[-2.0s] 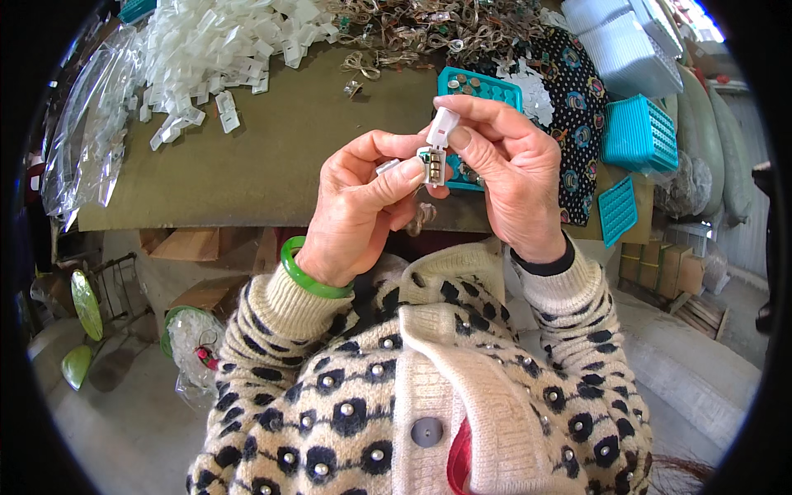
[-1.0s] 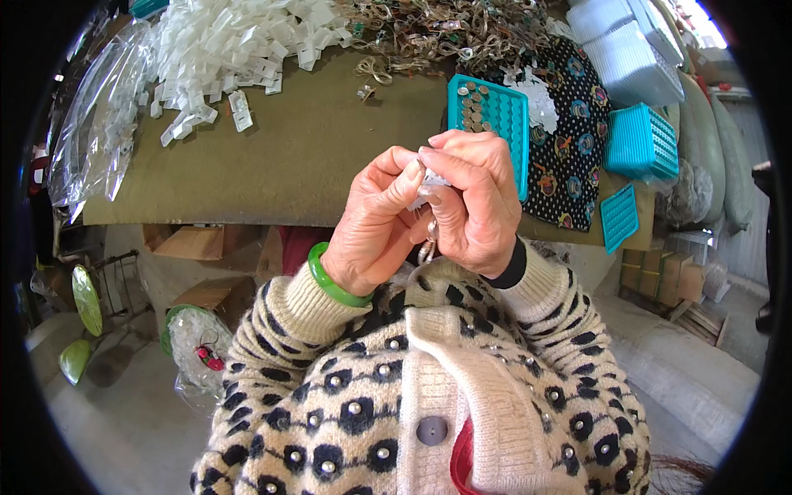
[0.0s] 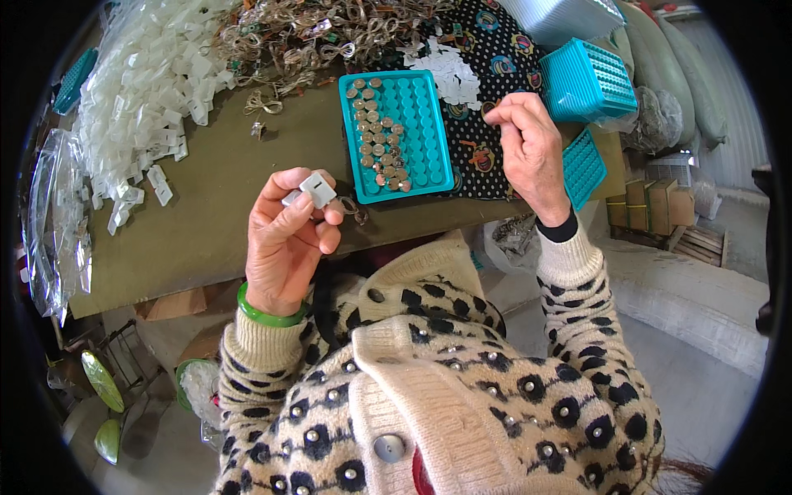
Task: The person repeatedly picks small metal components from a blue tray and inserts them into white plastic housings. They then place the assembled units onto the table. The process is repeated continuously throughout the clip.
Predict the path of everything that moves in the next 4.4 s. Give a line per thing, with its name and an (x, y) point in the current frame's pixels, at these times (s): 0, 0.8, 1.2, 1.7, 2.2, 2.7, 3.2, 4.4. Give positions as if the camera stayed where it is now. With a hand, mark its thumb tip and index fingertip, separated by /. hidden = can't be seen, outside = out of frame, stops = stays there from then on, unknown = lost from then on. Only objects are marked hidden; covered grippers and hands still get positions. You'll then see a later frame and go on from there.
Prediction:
white plastic housing with batteries and wire: (318, 189) (318, 190) (318, 190) (333, 191) (340, 200) (342, 208) (343, 210) (298, 196)
small closed white plastic housing: (292, 198) (292, 199) (292, 199) (295, 206) (301, 214) (300, 218) (300, 219) (269, 212)
small circuit board with coiled wire: (257, 129) (257, 129) (257, 129) (257, 129) (257, 129) (257, 129) (257, 129) (257, 108)
small translucent plastic tab: hidden hidden (507, 134) (470, 141) (354, 192) (346, 196) (352, 201) hidden
left hand: (300, 200)/(302, 174) (300, 200)/(305, 174) (300, 199)/(307, 174) (307, 196)/(320, 168) (317, 200)/(332, 174) (322, 203)/(336, 184) (322, 203)/(338, 187) (282, 190)/(299, 167)
right hand: (508, 122)/(495, 117) (504, 134)/(501, 128) (507, 136)/(504, 124) (480, 145)/(472, 141) (371, 184)/(357, 179) (363, 196)/(354, 191) (369, 198)/(362, 196) (275, 102)/(259, 94)

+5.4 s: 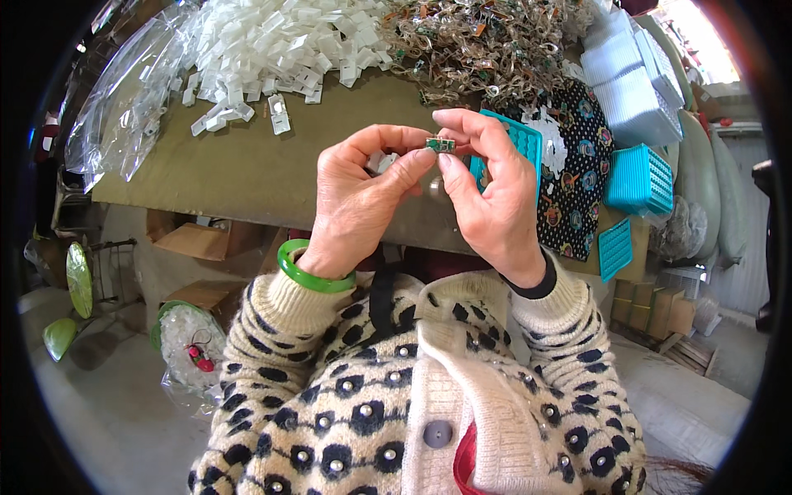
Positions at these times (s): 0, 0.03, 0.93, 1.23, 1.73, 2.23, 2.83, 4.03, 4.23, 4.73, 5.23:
white plastic housing with batteries and wire: (389, 162) (390, 165) (369, 179) (365, 183) (375, 224) (365, 226) (377, 246) (318, 161) (342, 166) (372, 166) (382, 178)
small closed white plastic housing: (374, 163) (377, 165) (360, 181) (355, 183) hidden hidden hidden (303, 157) (317, 161) (354, 175) (363, 185)
white hinged plastic housing: (278, 114) (278, 114) (278, 114) (278, 114) (278, 114) (278, 114) (278, 114) (361, 144) (378, 176) (394, 144) (411, 154)
small circuit board with coiled wire: (439, 145) (441, 146) (425, 165) (419, 169) (400, 195) (382, 192) (405, 203) (401, 173) (405, 178) (435, 157) (428, 168)
left hand: (429, 153)/(428, 142) (430, 155)/(429, 145) (409, 170)/(412, 162) (408, 171)/(405, 164) (376, 175)/(392, 192) (351, 169)/(366, 195) (381, 189)/(403, 201) (346, 155)/(342, 145) (377, 162)/(382, 153) (393, 168)/(393, 142) (408, 190)/(403, 155)
right hand: (445, 161)/(444, 120) (445, 160)/(442, 121) (442, 159)/(434, 146) (443, 167)/(436, 158) (425, 200)/(426, 196) (407, 198)/(406, 191) (421, 193)/(424, 189) (412, 179)/(421, 174) (413, 185)/(421, 176) (444, 168)/(448, 162) (442, 173)/(441, 170)

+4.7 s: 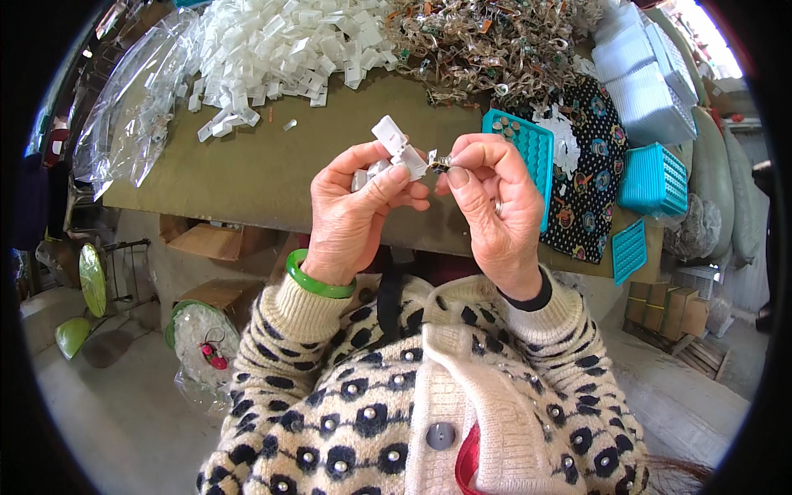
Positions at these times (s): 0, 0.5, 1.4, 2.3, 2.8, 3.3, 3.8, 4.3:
white plastic housing with batteries and wire: (377, 171) (387, 183) (385, 188) (368, 188) (361, 188) (364, 192) (365, 190) hidden
small closed white plastic housing: (360, 179) (368, 191) (368, 196) hidden hidden hidden hidden hidden
white hinged plastic housing: (400, 147) (417, 158) (415, 156) (367, 148) (359, 154) (363, 159) (362, 158) (387, 159)
left hand: (399, 172)/(399, 146) (414, 194)/(408, 159) (415, 175)/(403, 166) (365, 164)/(372, 141) (358, 169)/(356, 157) (359, 172)/(359, 161) (358, 171)/(359, 159) (381, 176)/(379, 164)
right hand: (450, 173)/(454, 166) (448, 177)/(447, 174) (450, 178)/(457, 176) (499, 153)/(471, 141) (495, 32)/(232, 136) (433, 158)/(323, 160) (473, 179)/(382, 166) (753, 212)/(740, 178)

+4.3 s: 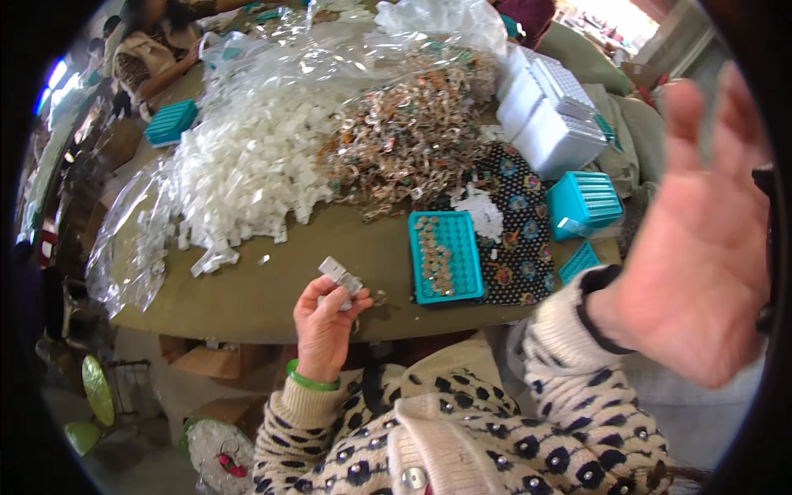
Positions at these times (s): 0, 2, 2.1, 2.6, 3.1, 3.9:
small closed white plastic housing: hidden (336, 305) (341, 305) (359, 298) (363, 303) (356, 300)
white hinged plastic housing: (340, 276) (358, 282) (365, 285) (391, 274) (386, 294) (389, 272)
small circuit board with coiled wire: hidden (361, 291) (367, 292) (387, 283) (383, 300) (390, 282)
left hand: (338, 290)/(335, 281) (352, 296)/(355, 282) (359, 296)/(363, 283) (384, 287)/(386, 270) (390, 302)/(381, 291) (389, 292)/(386, 270)
right hand: (627, 193)/(597, 178) (677, 208)/(670, 192) (544, 208)/(527, 196) (441, 225)/(436, 220) (433, 225)/(430, 218) (430, 223)/(437, 221)

